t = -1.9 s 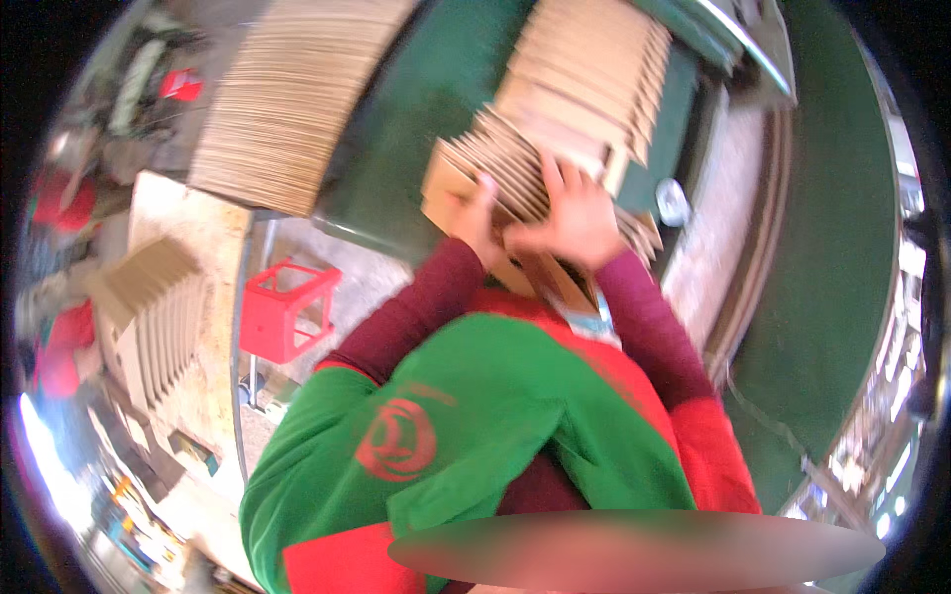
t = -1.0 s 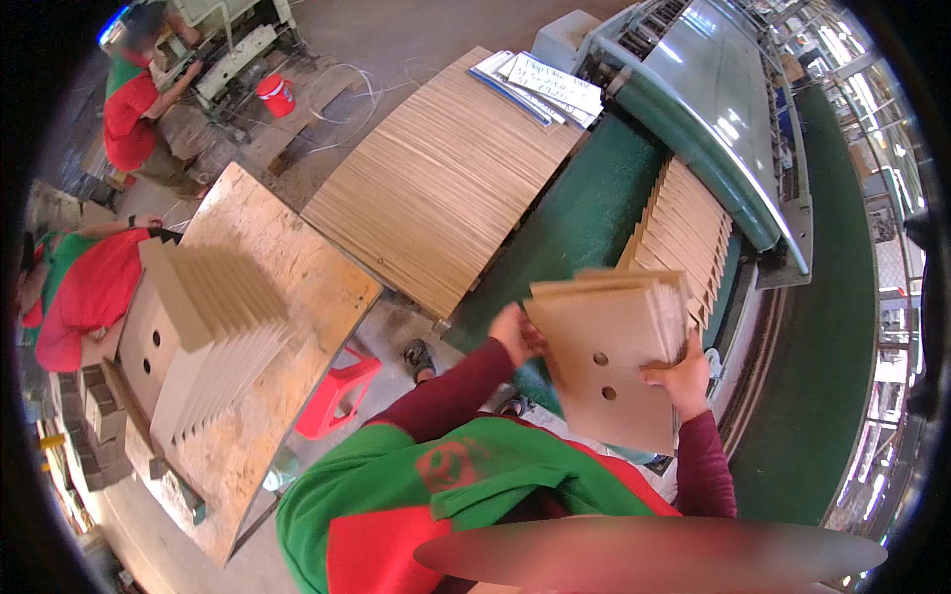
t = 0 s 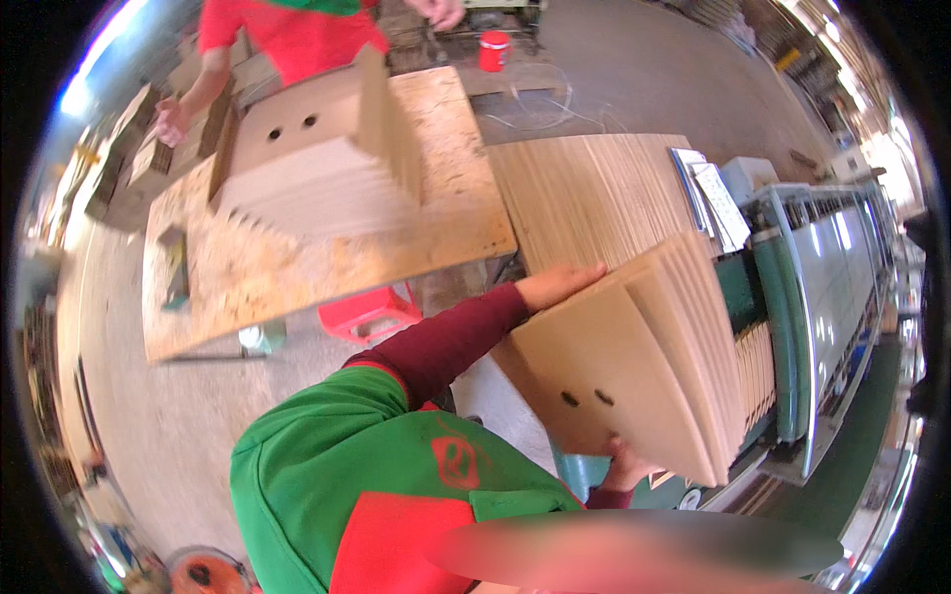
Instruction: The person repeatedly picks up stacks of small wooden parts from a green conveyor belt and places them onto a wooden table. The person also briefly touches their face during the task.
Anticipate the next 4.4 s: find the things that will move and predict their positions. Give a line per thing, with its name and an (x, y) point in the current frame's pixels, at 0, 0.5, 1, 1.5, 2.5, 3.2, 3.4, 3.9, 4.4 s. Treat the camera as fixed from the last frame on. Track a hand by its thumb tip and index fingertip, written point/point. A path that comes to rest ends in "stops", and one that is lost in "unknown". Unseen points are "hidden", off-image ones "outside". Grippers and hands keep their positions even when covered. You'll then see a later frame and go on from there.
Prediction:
stack of folded brown cardboard pieces: (624, 364) (567, 421) (345, 108) (348, 134) (345, 144) (349, 116) (367, 98) stops
stack of folded brown cardboard pieces: (755, 379) (755, 379) (755, 379) (755, 379) (755, 379) (755, 379) (755, 379) (663, 431) (677, 427)
left hand: (585, 275)/(588, 274) (395, 306)/(406, 311) (289, 295)/(275, 280) (299, 301)/(284, 280) (291, 299)/(275, 277) (282, 288)/(265, 268) (288, 284)/(270, 264) (464, 368)/(467, 336) (450, 361)/(443, 345)
right hand: (616, 426)/(645, 412) (597, 484)/(603, 446) (331, 163)/(337, 143) (338, 161)/(350, 155) (330, 172)/(360, 179) (386, 193)/(421, 195) (544, 363)/(553, 358) (596, 463)/(612, 441) (647, 452)/(660, 437)

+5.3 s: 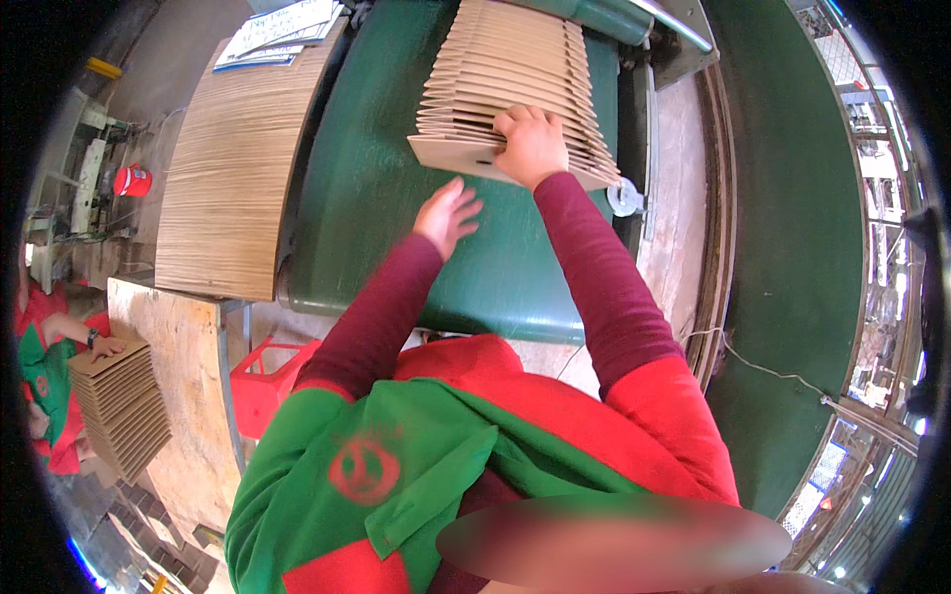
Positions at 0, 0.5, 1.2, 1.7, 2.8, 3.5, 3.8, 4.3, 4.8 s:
stack of folded brown cardboard pieces: (513, 126) (513, 124) (502, 124) (493, 138) (480, 194) (206, 562) (212, 586) (219, 524) (206, 521)
left hand: (458, 179)/(463, 182) (404, 278)/(407, 279) (346, 297)/(349, 298) (338, 304)/(343, 303) (283, 361)/(293, 357) (335, 450)/(340, 447) (427, 471)/(433, 466) (283, 537)/(280, 528) (266, 521)/(261, 509)
right hand: (504, 147)/(503, 129) (508, 127)/(502, 92) (510, 118)/(505, 68) (517, 133)/(518, 78) (502, 186)/(522, 122) (205, 538)/(178, 550) (221, 565)/(220, 582) (236, 501)/(236, 514) (212, 497)/(216, 515)

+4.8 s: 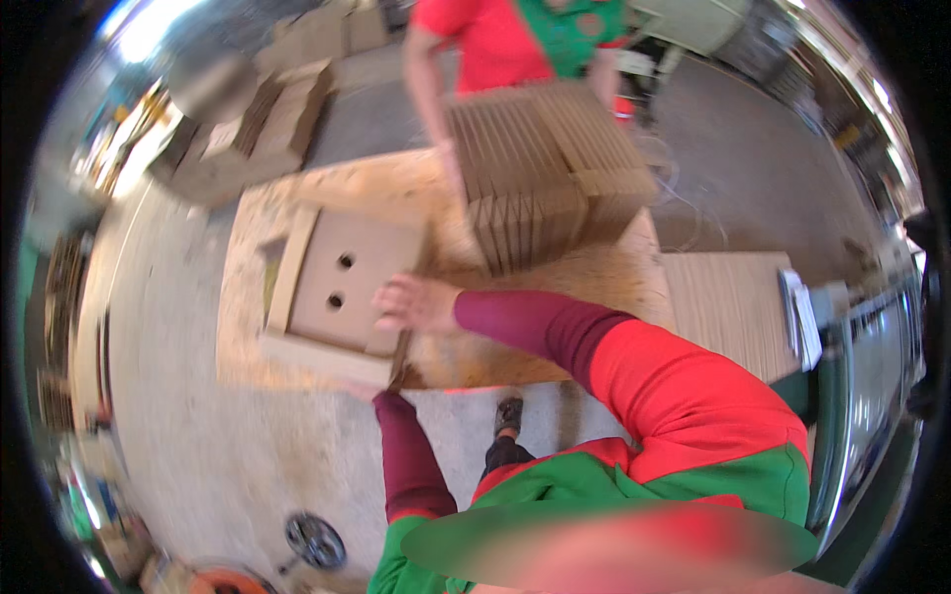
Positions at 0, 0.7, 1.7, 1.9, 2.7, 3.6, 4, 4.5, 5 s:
stack of folded brown cardboard pieces: (794, 460) (794, 460) (794, 460) (794, 460) (708, 487) (702, 490) (668, 494) (720, 487) (717, 488)
left hand: (343, 372)/(348, 355) (350, 403)/(343, 397) (655, 481)/(655, 473) (692, 497)/(689, 487) (704, 506)/(705, 503) (697, 512)/(697, 510) (621, 514)/(625, 511) (751, 500)/(745, 498) (758, 489)/(756, 487)
right hand: (407, 318)/(377, 322) (665, 434)/(671, 420) (716, 508)/(733, 507) (719, 509)/(735, 507) (770, 478)/(767, 480) (762, 474)/(770, 474) (712, 486)/(726, 490) (770, 487)/(782, 484) (750, 514)/(776, 502)

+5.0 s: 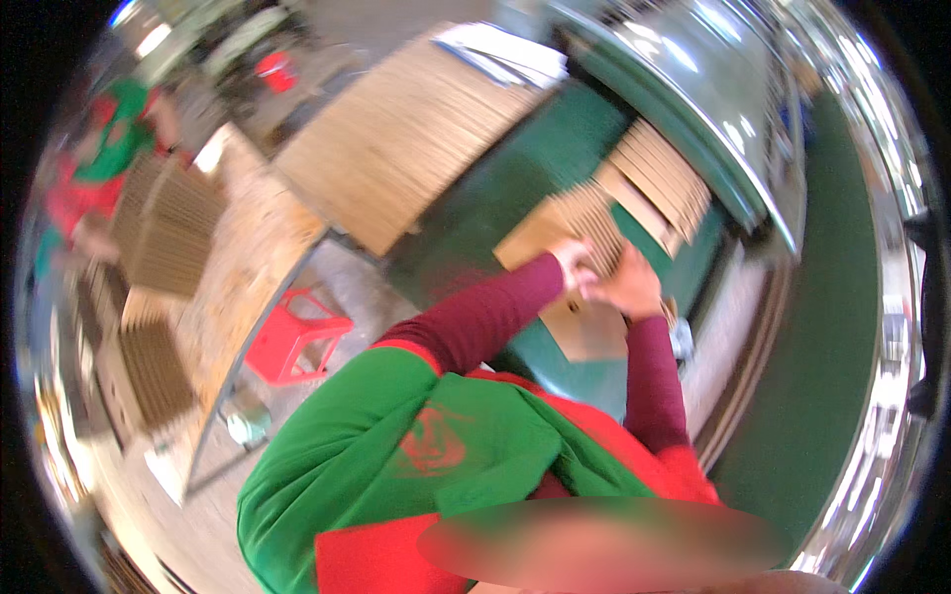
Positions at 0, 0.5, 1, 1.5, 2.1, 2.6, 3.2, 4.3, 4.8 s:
stack of folded brown cardboard pieces: (144, 379) (144, 379) (144, 379) (153, 397) (171, 381) (178, 396) (158, 367) (150, 368) (145, 357)
stack of folded brown cardboard pieces: (580, 270) (573, 278) (400, 275) (72, 376) (111, 367) (127, 378) (111, 340) (123, 333) (117, 313)
left hand: (591, 244)/(593, 242) (421, 279)/(432, 281) (183, 441)/(187, 427) (130, 433)/(138, 434) (160, 410)/(158, 412) (178, 439)/(193, 424) (156, 393)/(171, 372) (148, 350)/(126, 339) (146, 350)/(120, 336)
right hand: (586, 282)/(623, 243) (611, 289)/(634, 260) (477, 307)/(479, 289) (69, 355)/(72, 339) (113, 346)/(117, 335) (127, 345)/(134, 344) (113, 314)/(118, 311) (134, 301)/(150, 292) (301, 324)/(306, 328)

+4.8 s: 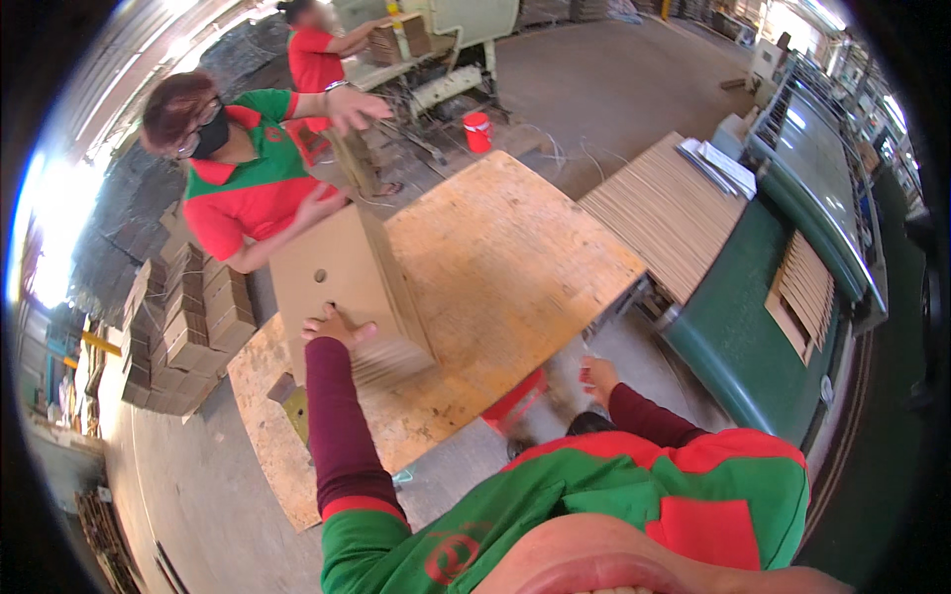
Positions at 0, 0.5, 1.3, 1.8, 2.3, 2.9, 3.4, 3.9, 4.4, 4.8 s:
stack of folded brown cardboard pieces: (799, 297) (799, 297) (799, 297) (799, 297) (799, 297) (799, 297) (795, 313) (768, 336) (797, 314) (799, 312)
left hand: (375, 332)/(323, 304) (351, 316)/(327, 295) (457, 332)/(433, 317) (713, 356)/(706, 359) (758, 360)/(748, 369) (758, 364)/(749, 365) (762, 361)/(759, 364) (710, 390)/(711, 393) (782, 326)/(784, 334) (796, 298)/(788, 309)
right hand: (585, 354)/(581, 361) (663, 441)/(666, 442) (770, 351)/(777, 347) (783, 319)/(789, 318) (788, 304)/(790, 314) (798, 278)/(799, 278) (794, 288)/(800, 284) (761, 321)/(778, 319) (794, 293)/(805, 302) (809, 290)/(811, 304)

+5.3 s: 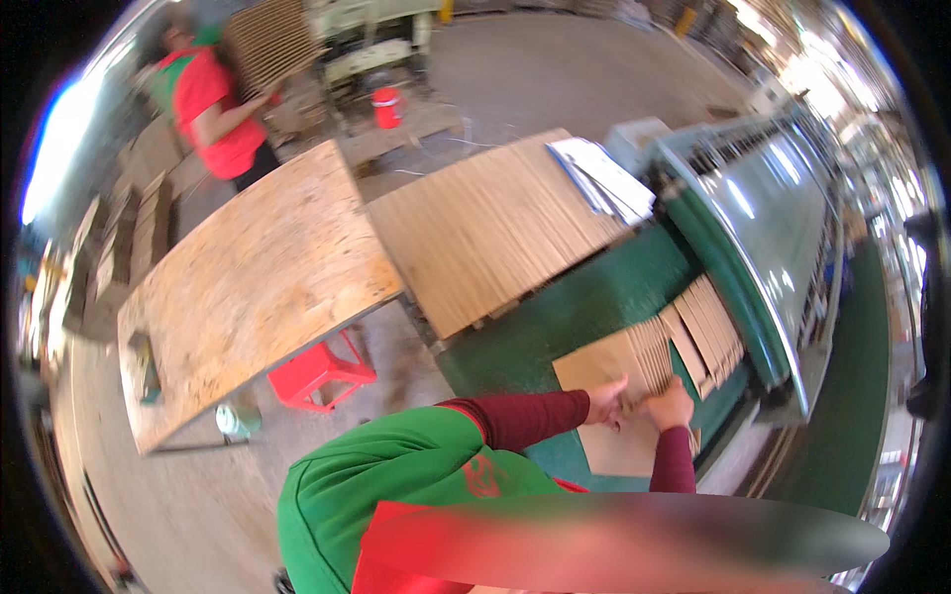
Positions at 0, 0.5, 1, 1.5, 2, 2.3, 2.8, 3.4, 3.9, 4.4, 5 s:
stack of folded brown cardboard pieces: (624, 394) (578, 361) (266, 182) (243, 228) (237, 223) stops
left hand: (622, 373)/(625, 395) (287, 343)/(274, 337) (276, 360)/(238, 345) (285, 358)/(252, 342) (280, 365)/(244, 347) (275, 365)/(238, 348) (354, 372)/(340, 350) (424, 408)/(427, 395) (468, 420)/(471, 409) (472, 417)/(479, 406) (499, 404)/(506, 398)
right hand: (645, 408)/(673, 384) (608, 382)/(635, 354) (293, 213)/(278, 177) (263, 279)/(245, 255) (246, 299)/(241, 274) (349, 389)/(352, 379) (504, 408)/(510, 405) (639, 367)/(664, 365) (664, 348)/(680, 359) (692, 345)/(699, 345) (701, 329)/(710, 331)

